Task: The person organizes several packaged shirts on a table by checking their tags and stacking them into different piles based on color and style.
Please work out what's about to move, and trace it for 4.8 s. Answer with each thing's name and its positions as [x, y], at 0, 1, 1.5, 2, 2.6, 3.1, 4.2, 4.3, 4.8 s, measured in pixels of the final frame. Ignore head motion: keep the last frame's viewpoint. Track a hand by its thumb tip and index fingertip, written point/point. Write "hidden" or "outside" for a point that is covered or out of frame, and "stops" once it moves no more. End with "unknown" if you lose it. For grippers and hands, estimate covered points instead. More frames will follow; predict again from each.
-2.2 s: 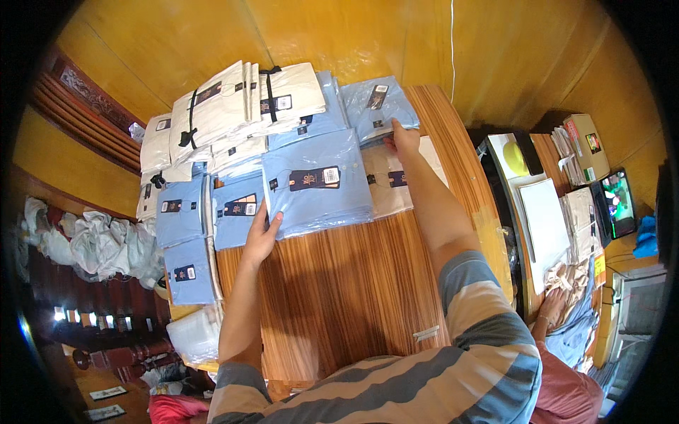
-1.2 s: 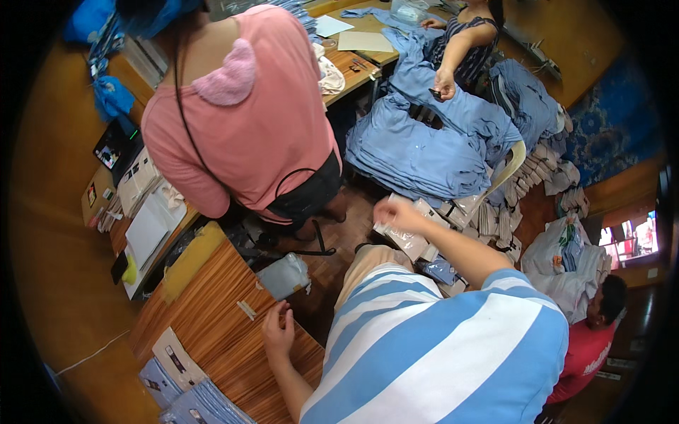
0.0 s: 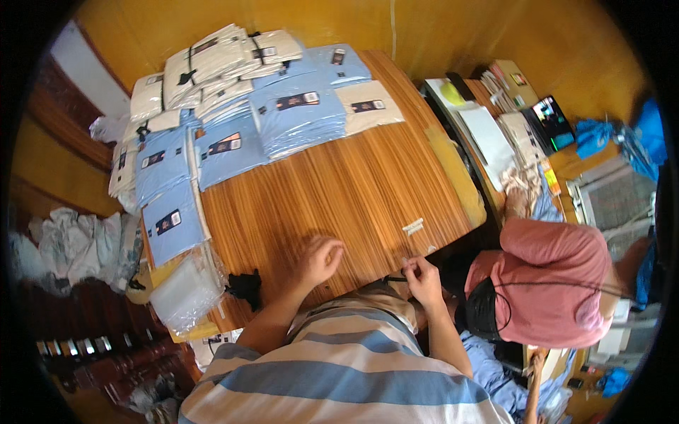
light blue packaged shirt: [339, 64] [339, 64] [339, 64] [340, 61] [371, 83] [323, 256] [333, 240] [332, 230] [296, 105]
left hand: [342, 253]/[340, 245] [303, 237]/[295, 226] [304, 233]/[294, 222] [304, 234]/[295, 223] [288, 233]/[288, 220] [292, 273]/[310, 270] [307, 270]/[294, 258] [303, 264]/[288, 249] [263, 132]/[247, 120]
right hand: [406, 265]/[408, 269] [336, 85]/[339, 89] [350, 82]/[355, 82] [350, 59]/[354, 65] [422, 93]/[408, 89] [357, 250]/[357, 236] [366, 240]/[367, 239] [368, 226]/[367, 222] [328, 97]/[336, 87]

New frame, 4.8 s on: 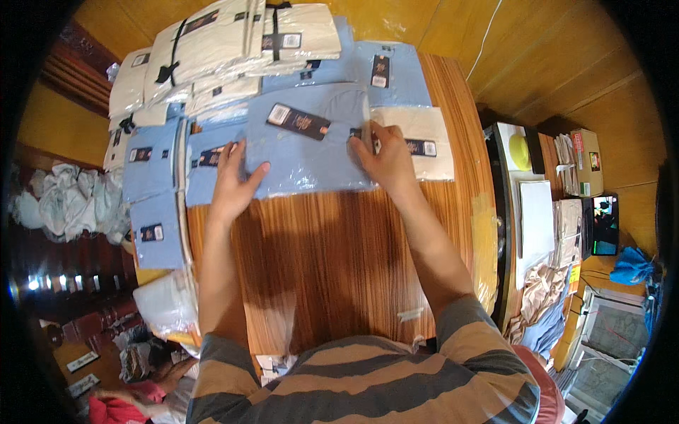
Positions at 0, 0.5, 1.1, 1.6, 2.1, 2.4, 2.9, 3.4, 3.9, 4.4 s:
light blue packaged shirt: [390, 74] [392, 73] [479, 235] [326, 335] [304, 130] [304, 124] [304, 124] [304, 124] [304, 124] hidden
light blue packaged shirt: hidden hidden [387, 76] [387, 76] [387, 76] [387, 76] [410, 59] [407, 302] [338, 210] [316, 119]
left hand: [259, 164]/[241, 139] [266, 157]/[238, 135] [322, 308]/[368, 261] [286, 308]/[292, 285] [266, 139]/[244, 124] [262, 150]/[239, 131] [251, 268]/[212, 241] [356, 316]/[344, 268] [283, 250]/[258, 210] [271, 140]/[246, 126]
right hand: [357, 134]/[374, 117] [399, 89]/[396, 95] [481, 249]/[481, 212] [379, 308]/[378, 289] [358, 131]/[371, 112] [392, 105]/[402, 100] [426, 57]/[437, 59] [493, 275]/[522, 249] [395, 221]/[417, 179] [358, 116]/[379, 95]

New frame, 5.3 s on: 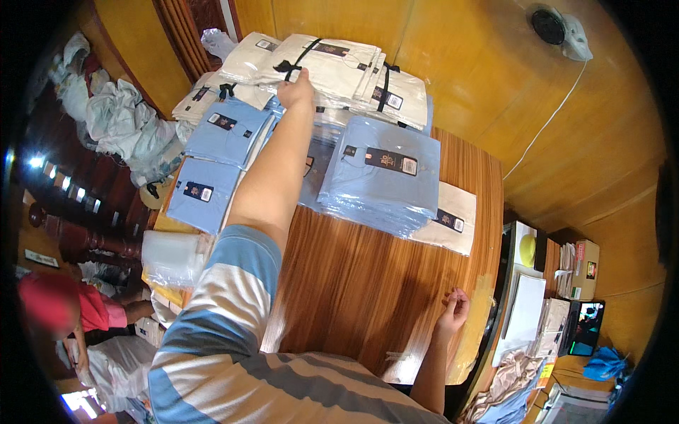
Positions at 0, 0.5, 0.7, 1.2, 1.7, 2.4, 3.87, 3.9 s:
bundle of cream packaged shirts: [324, 66] [269, 217] [305, 300] [306, 305] [307, 317] [307, 317] [337, 329] [340, 325]
black fabric tie strip: [289, 67] [250, 208] [308, 287] [323, 304] [332, 326] [251, 317] [236, 276] [236, 276]
left hand: [307, 69]/[296, 80] [230, 200]/[235, 185] [285, 273]/[282, 250] [293, 308]/[296, 276] [327, 326]/[324, 320] [190, 277]/[193, 269] [298, 328]/[297, 309] [297, 325]/[297, 307]
right hand: [456, 295]/[457, 291] [447, 307]/[449, 300] [391, 315]/[396, 305] [338, 337]/[348, 323] [337, 335]/[342, 329] [350, 325]/[365, 316] [346, 342]/[363, 327] [347, 342]/[365, 327]

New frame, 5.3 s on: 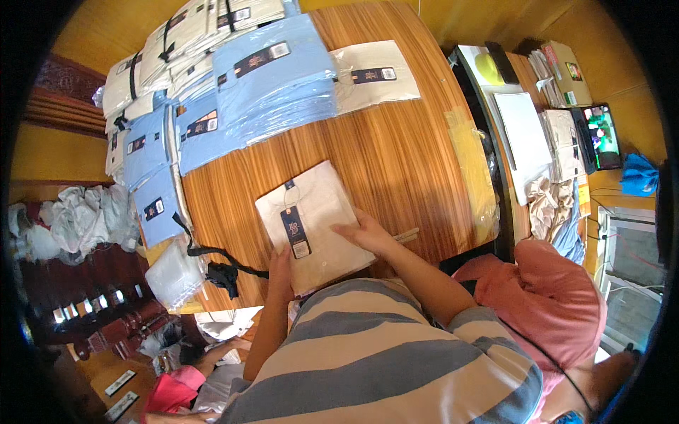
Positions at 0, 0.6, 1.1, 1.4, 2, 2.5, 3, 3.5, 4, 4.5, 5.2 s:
bundle of cream packaged shirts: [315, 226] [415, 136] [395, 172] [424, 85] [384, 64] [378, 87] [389, 86] [380, 77] [365, 73] [367, 72] [376, 72]
left hand: [288, 246]/[287, 241] [309, 216]/[301, 209] [308, 214]/[300, 210] [309, 214]/[302, 211] [309, 215]/[304, 212] [308, 212]/[303, 211] [306, 212]/[303, 210] [307, 213]/[303, 210] [306, 215]/[301, 212] [308, 210]/[304, 210] [286, 229]/[278, 211]
right hand: [333, 227]/[332, 213] [440, 139]/[435, 124] [426, 161]/[416, 150] [448, 86]/[440, 77] [407, 38]/[407, 38] [386, 126]/[387, 132] [421, 90]/[440, 101] [417, 80]/[427, 82] [391, 73]/[406, 53] [397, 103]/[407, 58] [323, 207]/[331, 197]

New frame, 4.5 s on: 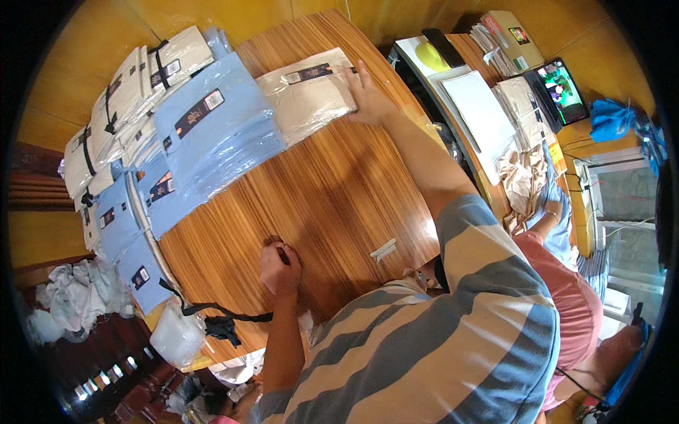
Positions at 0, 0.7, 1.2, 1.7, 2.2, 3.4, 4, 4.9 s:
cream packaged shirts: [119, 103] [119, 103] [119, 103] [118, 110] [118, 121] [278, 274] stops
black fabric tie strip: [110, 122] [110, 122] [110, 122] [117, 120] [131, 117] [310, 274] [310, 262] [159, 373]
left hand: [285, 247]/[281, 247] [267, 273]/[255, 256] [246, 265]/[225, 244] [256, 261]/[238, 241] [260, 254]/[241, 237] [303, 283]/[298, 277] [298, 275]/[293, 270] unknown
right hand: [346, 118]/[346, 69] [297, 243]/[303, 229] [206, 224]/[197, 220] [119, 113]/[121, 124] [142, 111]/[139, 117] [311, 266]/[317, 257] [314, 270]/[326, 256] [319, 272]/[333, 260]

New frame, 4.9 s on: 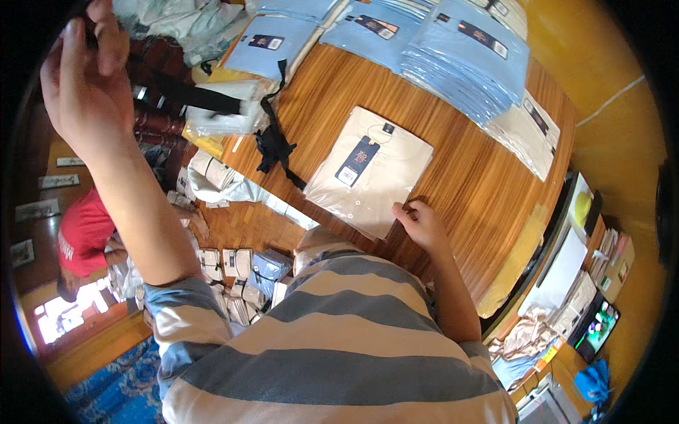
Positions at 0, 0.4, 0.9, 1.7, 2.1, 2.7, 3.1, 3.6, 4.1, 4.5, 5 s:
cream packaged shirts: [368, 172] [368, 172] [375, 166] [381, 183] [382, 187] [386, 196] [383, 196] [385, 216] [402, 150] [453, 63] [479, 40]
black fabric tie strip: [196, 96] [258, 87] stops
left hand: [89, 30]/[99, 20] [316, 125]/[311, 101] [355, 172]/[350, 143] [343, 181]/[354, 149] [350, 186]/[358, 177] [361, 204]/[354, 181] [354, 200]/[354, 182] [349, 192]/[384, 186] [343, 160]/[359, 138] [343, 62]/[373, 31] [439, 30]/[430, 15]
right hand: [394, 209]/[405, 215] [394, 190]/[412, 200] [395, 179]/[416, 163] [400, 203]/[417, 200] [415, 195]/[413, 191] [417, 194]/[413, 189] [415, 187]/[411, 191] [402, 251]/[416, 222] [386, 235]/[415, 216] [514, 128]/[524, 126] [518, 59]/[522, 65]

